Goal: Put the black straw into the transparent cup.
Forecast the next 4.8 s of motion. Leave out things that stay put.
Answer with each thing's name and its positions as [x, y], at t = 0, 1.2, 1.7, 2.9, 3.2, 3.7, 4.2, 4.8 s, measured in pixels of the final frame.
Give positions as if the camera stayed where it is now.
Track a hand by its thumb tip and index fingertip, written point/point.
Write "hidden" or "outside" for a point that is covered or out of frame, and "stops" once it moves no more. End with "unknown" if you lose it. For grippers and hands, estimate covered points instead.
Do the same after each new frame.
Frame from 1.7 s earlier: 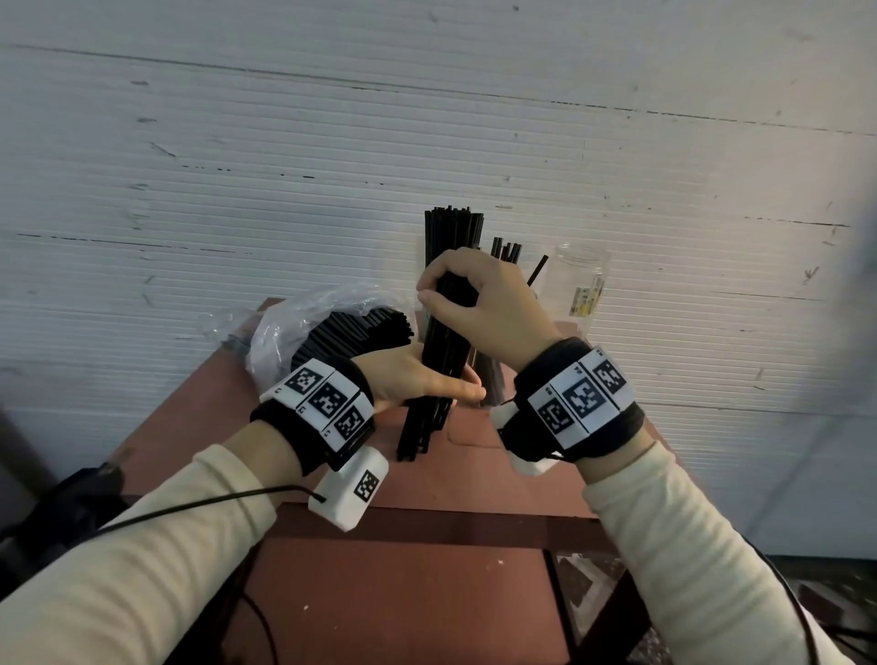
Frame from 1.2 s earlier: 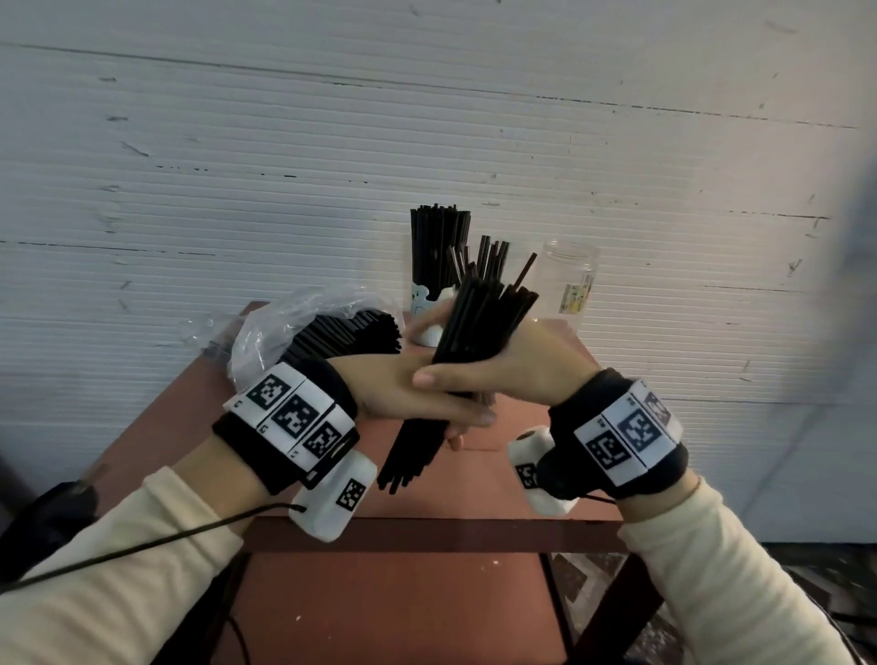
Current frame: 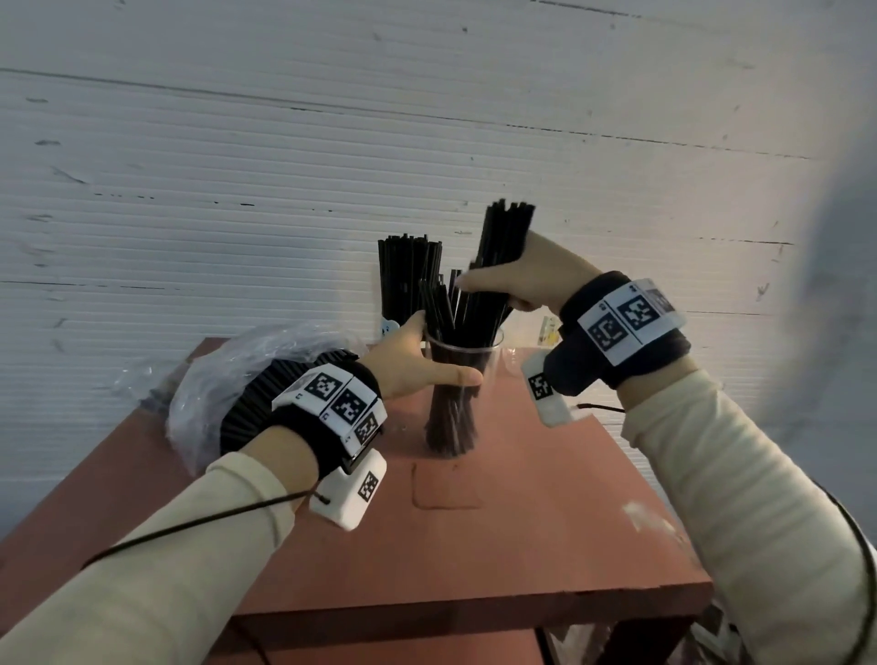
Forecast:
bundle of black straws: hidden hidden hidden [283, 382] [298, 374] [375, 349] [405, 384] [398, 418]
transparent plastic cup: [456, 394] [433, 399] stops
left hand: [482, 376]/[451, 315] [419, 356]/[398, 299] [251, 392]/[265, 349] [221, 392]/[251, 340] [264, 391]/[269, 320] [386, 365]/[383, 358] [456, 397]/[443, 403] [445, 443]/[440, 434]
right hand: [457, 284]/[486, 285] [428, 265]/[418, 240] [262, 412]/[278, 403] [297, 403]/[266, 399] [333, 398]/[303, 399] [387, 357]/[363, 308] [394, 270]/[372, 262] [372, 351]/[365, 324]

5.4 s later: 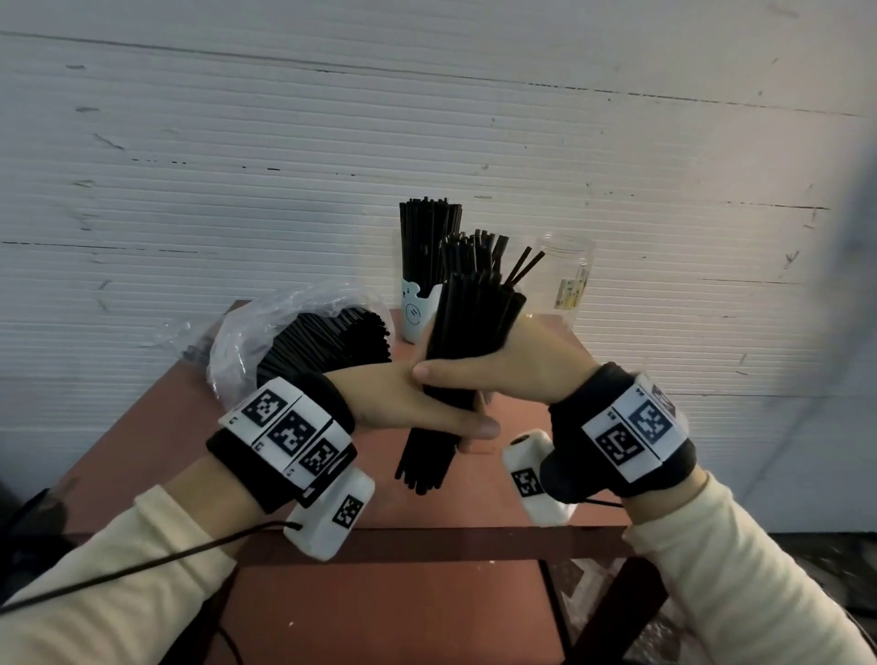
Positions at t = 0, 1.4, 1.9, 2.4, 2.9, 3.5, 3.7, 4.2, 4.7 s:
bundle of black straws: [455, 377] [482, 308] hidden hidden hidden hidden hidden hidden hidden
bundle of black straws: hidden hidden hidden hidden hidden [289, 358] [295, 350] [326, 335] [384, 320]
left hand: [488, 426]/[493, 415] [515, 325]/[479, 273] [516, 322]/[470, 272] [390, 294]/[390, 253] [264, 348]/[281, 305] [239, 342]/[275, 300] [246, 341]/[271, 299] [318, 364]/[317, 290] [392, 339]/[370, 343]
right hand: [420, 373]/[418, 366] [483, 211]/[498, 175] [469, 217]/[458, 223] [445, 255]/[426, 255] [275, 367]/[291, 357] [303, 375]/[268, 361] [305, 367]/[273, 353] [357, 351]/[331, 341] [405, 332]/[379, 293]

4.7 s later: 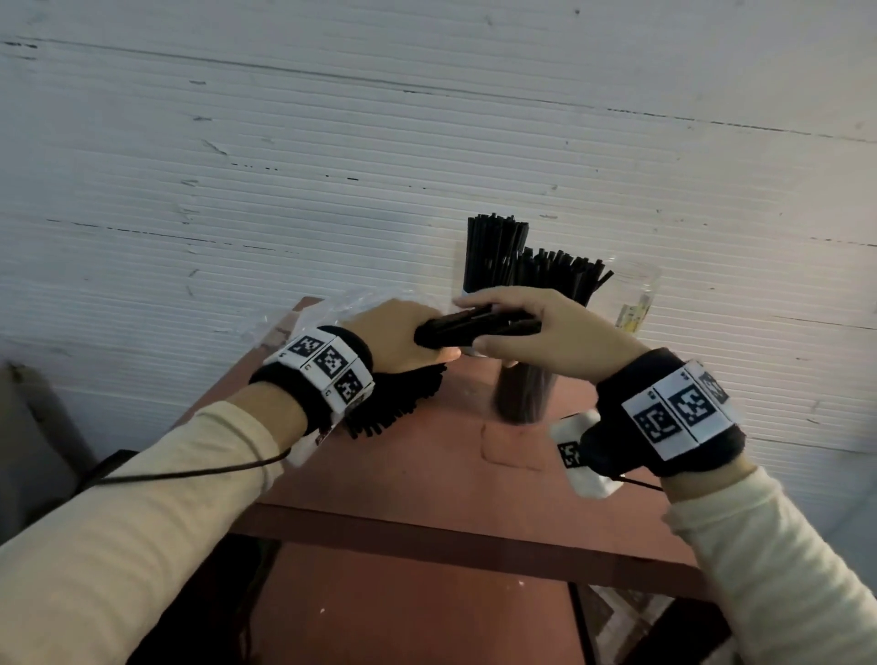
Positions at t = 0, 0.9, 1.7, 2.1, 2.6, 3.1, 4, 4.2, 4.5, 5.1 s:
bundle of black straws: [452, 329] [492, 366] [492, 356] [563, 311] [627, 218] [560, 279] hidden hidden hidden hidden
left hand: [455, 347]/[435, 349] [538, 367]/[528, 369] [537, 383]/[514, 406] [567, 394]/[557, 359] [565, 344]/[533, 283] [563, 344]/[537, 291] [565, 344]/[534, 291] [558, 354]/[513, 280] [424, 300]/[446, 277] [323, 339]/[349, 304]
right hand: [475, 342]/[453, 303] [480, 272]/[468, 239] [487, 329]/[513, 241] [533, 302]/[538, 303] [613, 186]/[620, 188] [534, 253]/[546, 238] [529, 264]/[518, 241] [531, 247]/[526, 212] [475, 269]/[467, 268] [320, 391]/[334, 368]

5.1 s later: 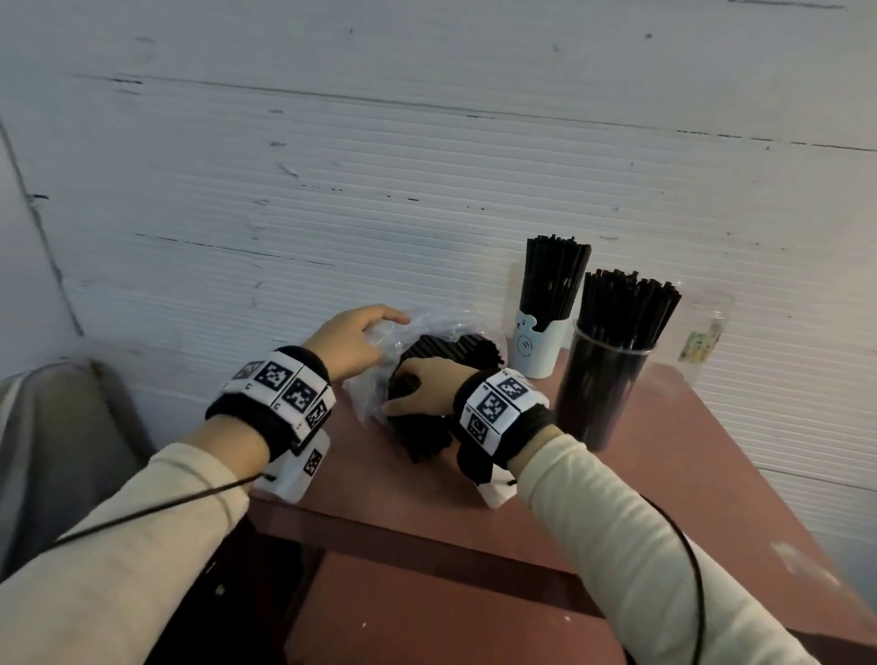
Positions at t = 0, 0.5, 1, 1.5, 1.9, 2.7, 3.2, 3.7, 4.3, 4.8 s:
bundle of black straws: [404, 384] [411, 376] [446, 362] [509, 370] [569, 334] [549, 402] [553, 390] [663, 316] [706, 250] [677, 269]
left hand: [385, 355]/[411, 322] [372, 349]/[406, 318] [390, 354]/[406, 307] [516, 385]/[508, 377] [602, 360]/[571, 375] [574, 454]/[580, 439] [598, 418]/[570, 435] [638, 420]/[601, 344] [646, 375]/[604, 310] [641, 380]/[609, 317]
right hand: [382, 407]/[394, 384] [418, 392]/[392, 376] [460, 381]/[436, 370] [537, 395]/[501, 363] [611, 246]/[615, 186] [539, 330]/[527, 313] [556, 360]/[571, 285] [628, 302]/[636, 303] [689, 222]/[695, 225] [644, 252]/[652, 256]

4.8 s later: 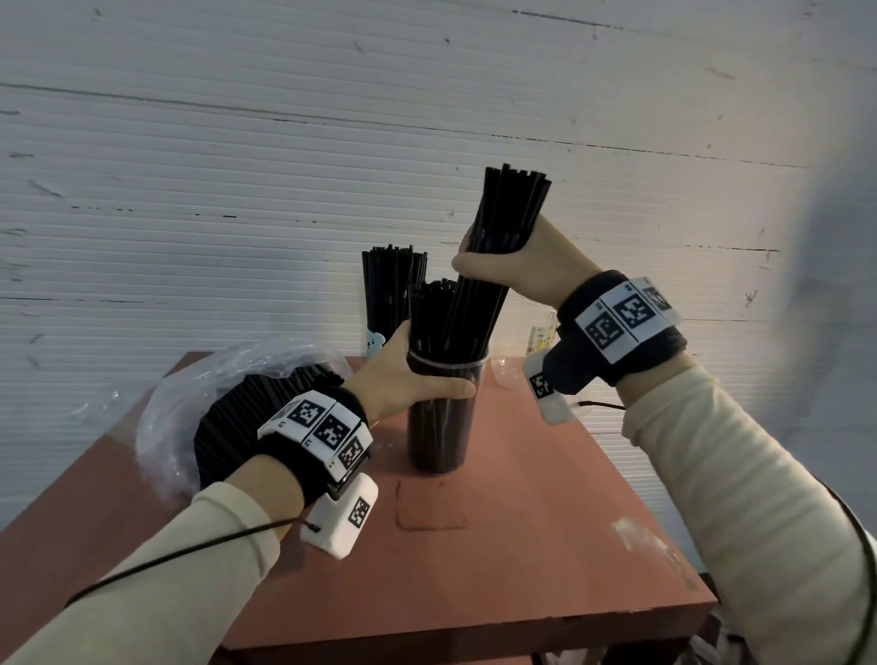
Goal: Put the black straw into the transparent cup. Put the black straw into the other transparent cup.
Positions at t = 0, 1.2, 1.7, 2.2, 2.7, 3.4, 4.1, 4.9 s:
bundle of black straws: [489, 274] [439, 331] hidden hidden hidden hidden hidden hidden
transparent plastic cup: [443, 411] [438, 416] [435, 415] [430, 416] [430, 416] [434, 412] [462, 337] [451, 342]
left hand: [476, 392]/[448, 327] [446, 397]/[442, 336] [447, 390]/[419, 335] [445, 390]/[421, 339] [444, 388]/[421, 334] [430, 405]/[419, 330] [423, 327]/[356, 292] [411, 337]/[375, 316]
right hand: [455, 260]/[465, 263] [459, 316]/[446, 284] [433, 251]/[424, 190] [425, 313]/[418, 271] [436, 311]/[426, 259] [422, 369]/[428, 327] [445, 310]/[478, 284] [468, 297]/[525, 264]

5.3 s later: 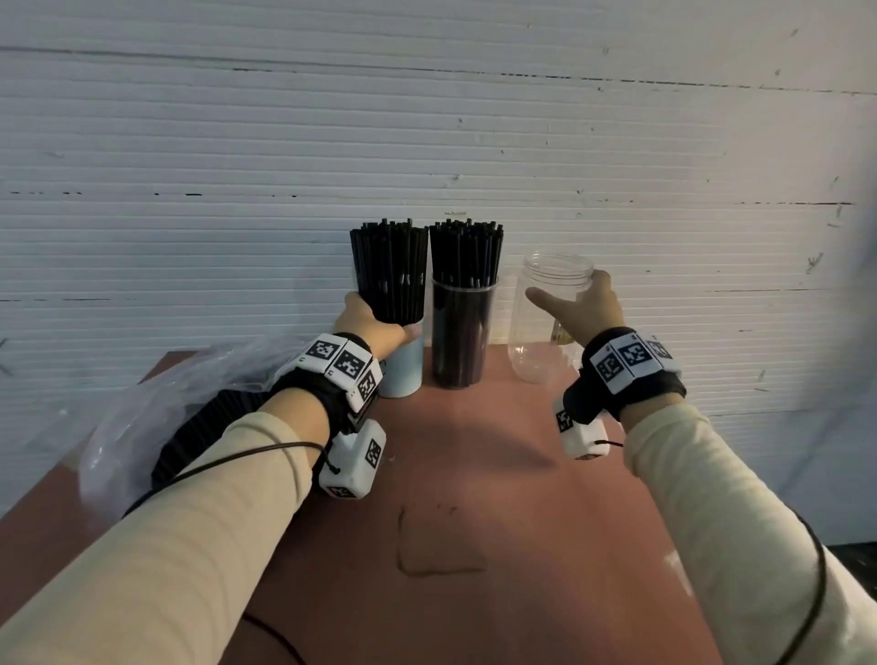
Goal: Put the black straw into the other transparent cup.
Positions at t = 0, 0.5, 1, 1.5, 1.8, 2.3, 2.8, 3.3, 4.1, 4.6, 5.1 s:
bundle of black straws: hidden hidden hidden hidden hidden [227, 420] [232, 409] [261, 421] [361, 479] [363, 474] [390, 503]
transparent jar with yellow label: [550, 315] [512, 337] [443, 399] stops
left hand: [422, 329]/[385, 310] [409, 328]/[347, 295] [220, 381]/[211, 341] [134, 435]/[192, 382] [135, 418]/[180, 399] [135, 408]/[168, 363] [149, 413]/[171, 361] [271, 475]/[273, 351] [437, 456]/[425, 453] [425, 507]/[420, 484] [444, 582]/[431, 598]
right hand: [527, 289]/[587, 274] [505, 312]/[549, 283] [426, 364]/[483, 324] [231, 413]/[240, 415] [219, 433]/[250, 406] [235, 446]/[220, 425] [243, 427]/[221, 409] [303, 453]/[271, 437] [314, 374]/[291, 343] [309, 416]/[298, 362] [299, 557]/[317, 446]

